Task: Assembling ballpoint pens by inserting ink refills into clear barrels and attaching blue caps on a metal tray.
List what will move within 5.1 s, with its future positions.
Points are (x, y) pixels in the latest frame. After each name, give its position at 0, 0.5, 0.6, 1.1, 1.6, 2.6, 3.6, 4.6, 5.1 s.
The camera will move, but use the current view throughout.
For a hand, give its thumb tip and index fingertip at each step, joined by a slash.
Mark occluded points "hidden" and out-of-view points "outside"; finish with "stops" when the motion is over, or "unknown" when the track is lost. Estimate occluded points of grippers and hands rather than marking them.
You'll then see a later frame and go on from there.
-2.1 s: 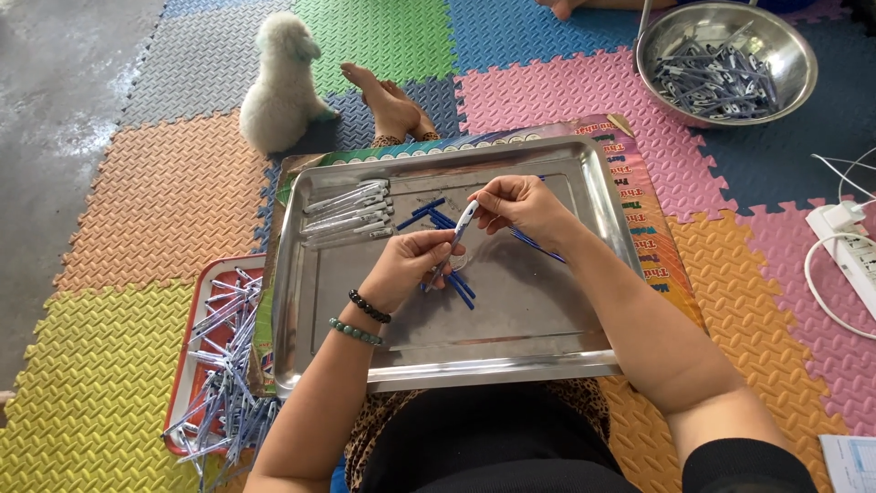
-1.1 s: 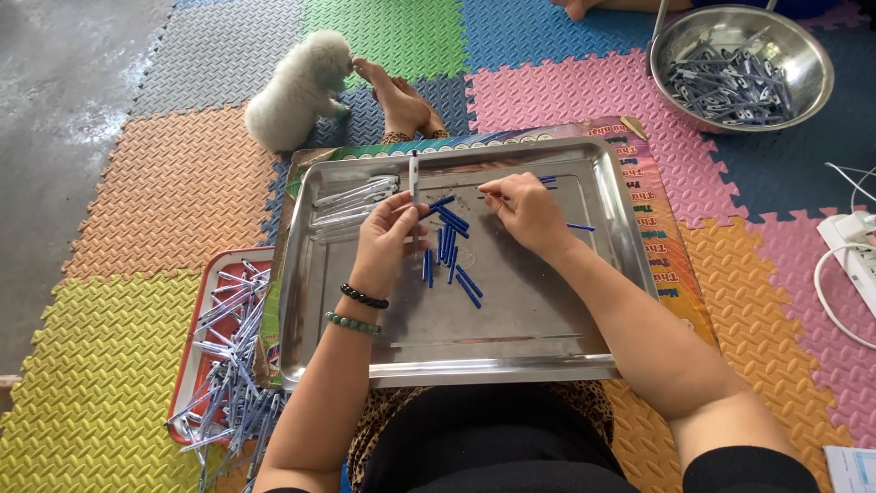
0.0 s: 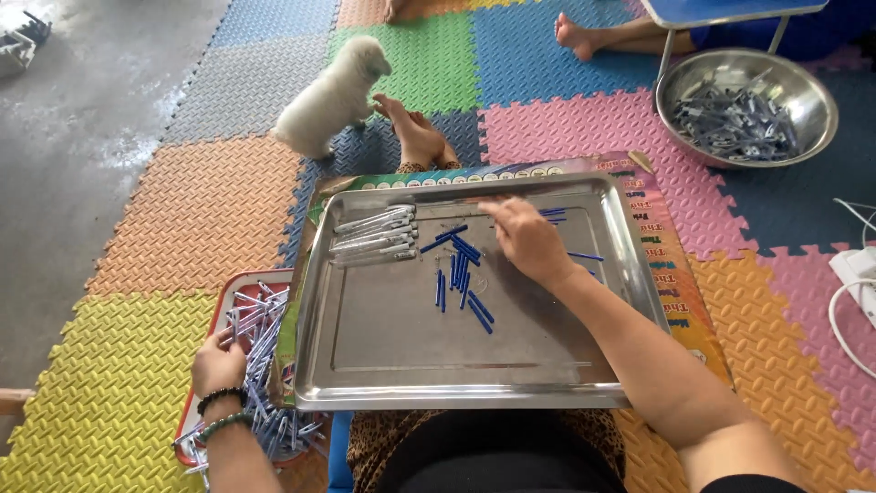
clear pen barrel with white clip: hidden hidden hidden hidden hidden (472, 287) (467, 285) (449, 284) (450, 285)
left hand: (239, 337)/(233, 326) (365, 244)/(370, 220) (377, 244)/(384, 222) (384, 250)/(385, 234) (388, 239)/(397, 201) (478, 284)/(476, 241) (473, 282)/(469, 238) (453, 266)/(449, 236) (453, 265)/(450, 238)
right hand: (499, 225)/(484, 211) (508, 252)/(493, 244) (510, 258)/(494, 254) (508, 262)/(501, 259) (504, 262)/(494, 254) (480, 238)/(486, 230) (481, 242)/(478, 237) (543, 231)/(548, 228) (542, 228)/(546, 226)

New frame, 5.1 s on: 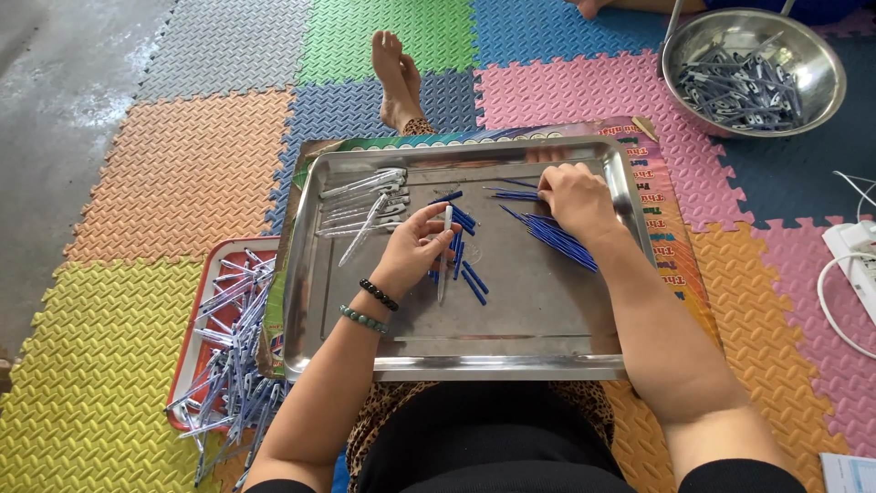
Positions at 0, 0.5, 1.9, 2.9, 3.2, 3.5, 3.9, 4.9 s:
clear pen barrel with white clip: (445, 252) (452, 260) (454, 262) (455, 266) (455, 271) (458, 274) (460, 274) (457, 265)
thin blue ink refill: (521, 183) (492, 197) hidden hidden hidden hidden hidden hidden
short blue pen cap: (476, 277) (476, 277) (486, 273) (485, 210) (481, 220) (484, 222) (482, 215) (474, 216)
left hand: (448, 231)/(445, 203) (460, 242)/(462, 211) (461, 247)/(462, 205) (462, 250)/(459, 217) (465, 255)/(465, 222) (466, 262)/(471, 228) (466, 261)/(472, 227) (460, 249)/(466, 228)
right hand: (541, 193)/(546, 190) (517, 182)/(516, 181) (498, 276)/(496, 268) (489, 209)/(487, 205) (491, 214)/(484, 209) (485, 211)/(484, 207) (487, 205)/(484, 189) (480, 207)/(475, 207)

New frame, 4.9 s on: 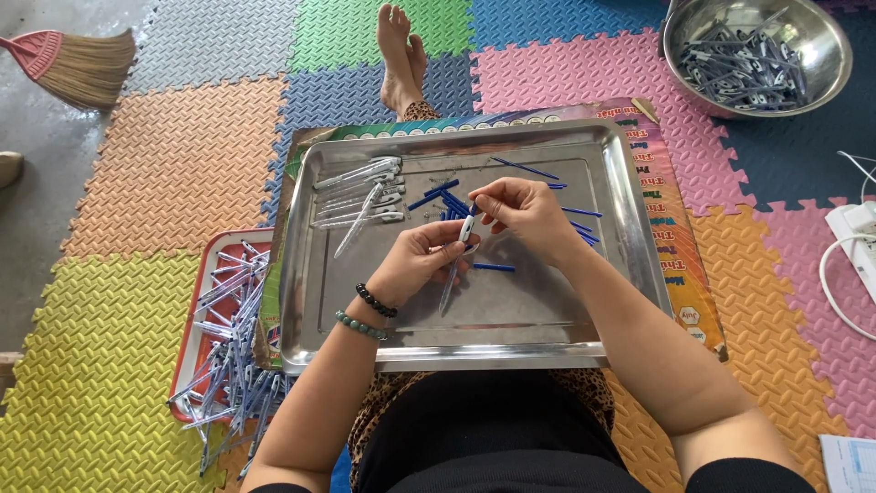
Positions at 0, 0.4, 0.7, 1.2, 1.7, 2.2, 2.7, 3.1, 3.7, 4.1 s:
clear pen barrel with white clip: (457, 260) (460, 241) (459, 241) (454, 231) (216, 254) hidden hidden hidden hidden hidden
clear pen barrel with white clip: (359, 220) (359, 220) (359, 220) (359, 220) (359, 220) (359, 220) (404, 241) (443, 259) stops
left hand: (460, 244)/(466, 222) (456, 246)/(463, 229) (456, 247)/(461, 232) (447, 241)/(453, 225) (228, 270)/(213, 256) (249, 235)/(237, 222) (380, 216)/(380, 205) (453, 250)/(452, 227) (458, 257)/(455, 233) (456, 252)/(450, 221)
right hand: (480, 201)/(474, 200) (486, 191)/(481, 195) (488, 188)/(485, 198) (487, 186)/(480, 185) (478, 213)/(477, 206) (490, 204)/(489, 203) (485, 198)/(478, 194) (473, 203)/(468, 198) (467, 219)/(460, 214) (543, 200)/(541, 195)

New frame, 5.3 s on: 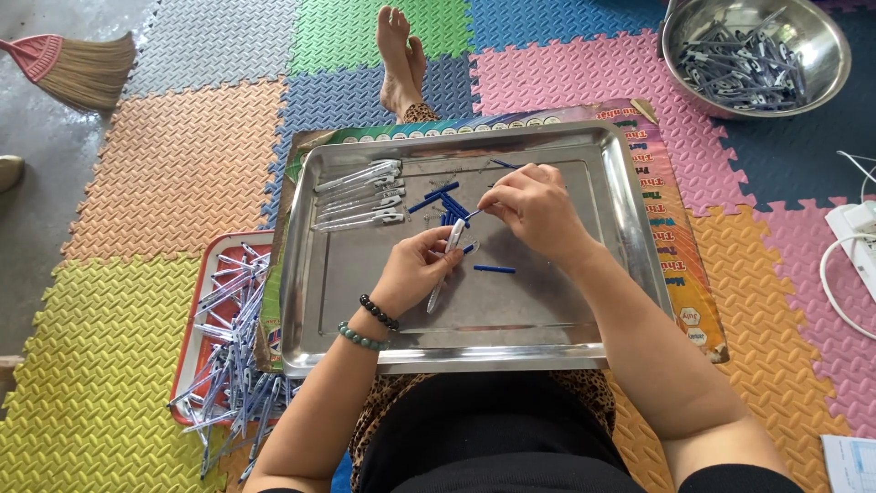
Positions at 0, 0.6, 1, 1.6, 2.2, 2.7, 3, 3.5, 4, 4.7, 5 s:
clear pen barrel with white clip: (445, 264) (452, 258) (453, 255) (432, 246) (454, 265) (460, 268) (463, 263) (461, 260) (467, 256) stops
short blue pen cap: (494, 268) (494, 268) (494, 268) (490, 268) (493, 198) (488, 209) (485, 204) (482, 199) (491, 198) stops
left hand: (462, 255)/(456, 232) (461, 264)/(461, 238) (462, 261)/(461, 236) (437, 230)/(415, 184) (462, 262)/(454, 216) (470, 272)/(472, 227) (471, 263)/(476, 230) (472, 258)/(477, 237) (471, 267)/(477, 244) stops
right hand: (483, 209)/(484, 204) (475, 224)/(473, 220) (476, 223)/(462, 214) (500, 268)/(495, 258) (497, 186)/(494, 189) (486, 197)/(483, 195) (487, 196)/(485, 185) (479, 215)/(484, 187) (488, 199)/(491, 180) stops

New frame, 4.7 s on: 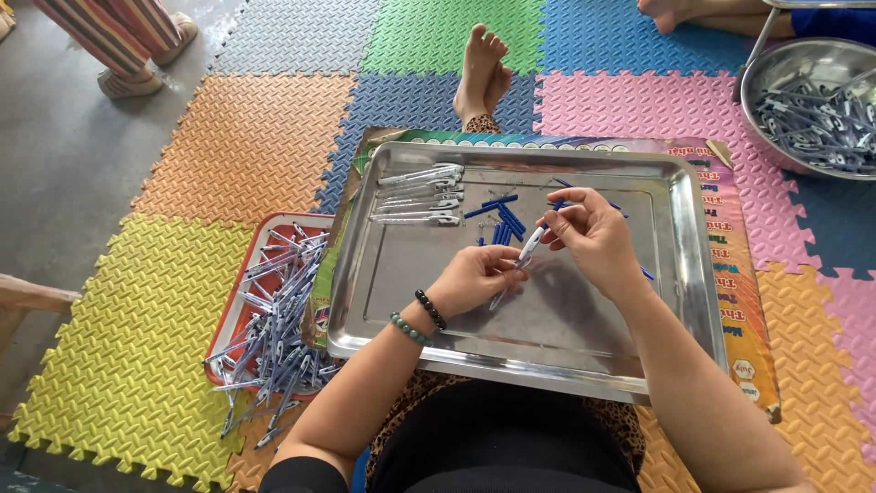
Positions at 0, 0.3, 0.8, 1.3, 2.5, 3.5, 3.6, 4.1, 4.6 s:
clear pen barrel with white clip: (517, 266) (518, 265) (516, 265) (519, 267) (512, 265) (504, 253) (479, 229) (454, 216) (454, 217)
left hand: (519, 281)/(527, 260) (520, 279)/(528, 258) (521, 278)/(529, 252) (522, 280)/(530, 253) (514, 274)/(518, 249) (508, 257)/(509, 234) (487, 236)/(486, 214) (457, 212)/(460, 199) (461, 219)/(460, 201)
right hand: (549, 215)/(551, 198) (549, 214)/(552, 197) (546, 215)/(550, 194) (554, 205)/(554, 194) (542, 208)/(533, 219) (551, 198)/(539, 196) (543, 209)/(535, 202) (490, 238)/(475, 230) (497, 240)/(491, 234)

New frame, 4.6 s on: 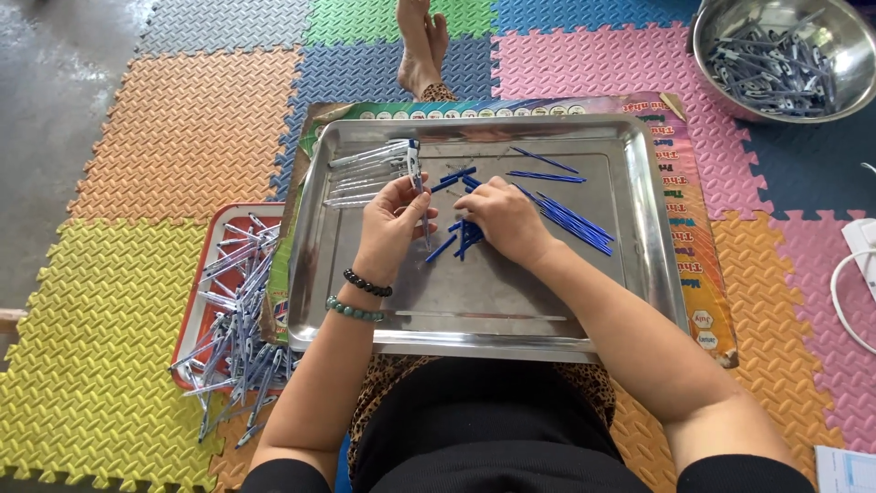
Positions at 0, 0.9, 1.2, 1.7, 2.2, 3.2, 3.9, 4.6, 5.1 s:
clear pen barrel with white clip: (376, 198) (376, 198) (376, 198) (376, 198) (383, 199) (452, 233) (456, 233) (467, 256) (475, 263)
left hand: (425, 194)/(424, 176) (243, 243)/(226, 239) (257, 190)/(236, 169) (396, 212)/(401, 198) (399, 203)/(402, 198) (453, 214)/(453, 181) (455, 214)/(455, 180) (470, 230)/(475, 198) (479, 244)/(488, 211)
right hand: (465, 213)/(458, 208) (488, 218)/(488, 205) (496, 193)/(485, 188) (499, 201)/(488, 192) (499, 201)/(487, 191) (489, 212)/(477, 198) (489, 206)/(480, 193) (493, 184)/(501, 124) (494, 190)/(488, 176)

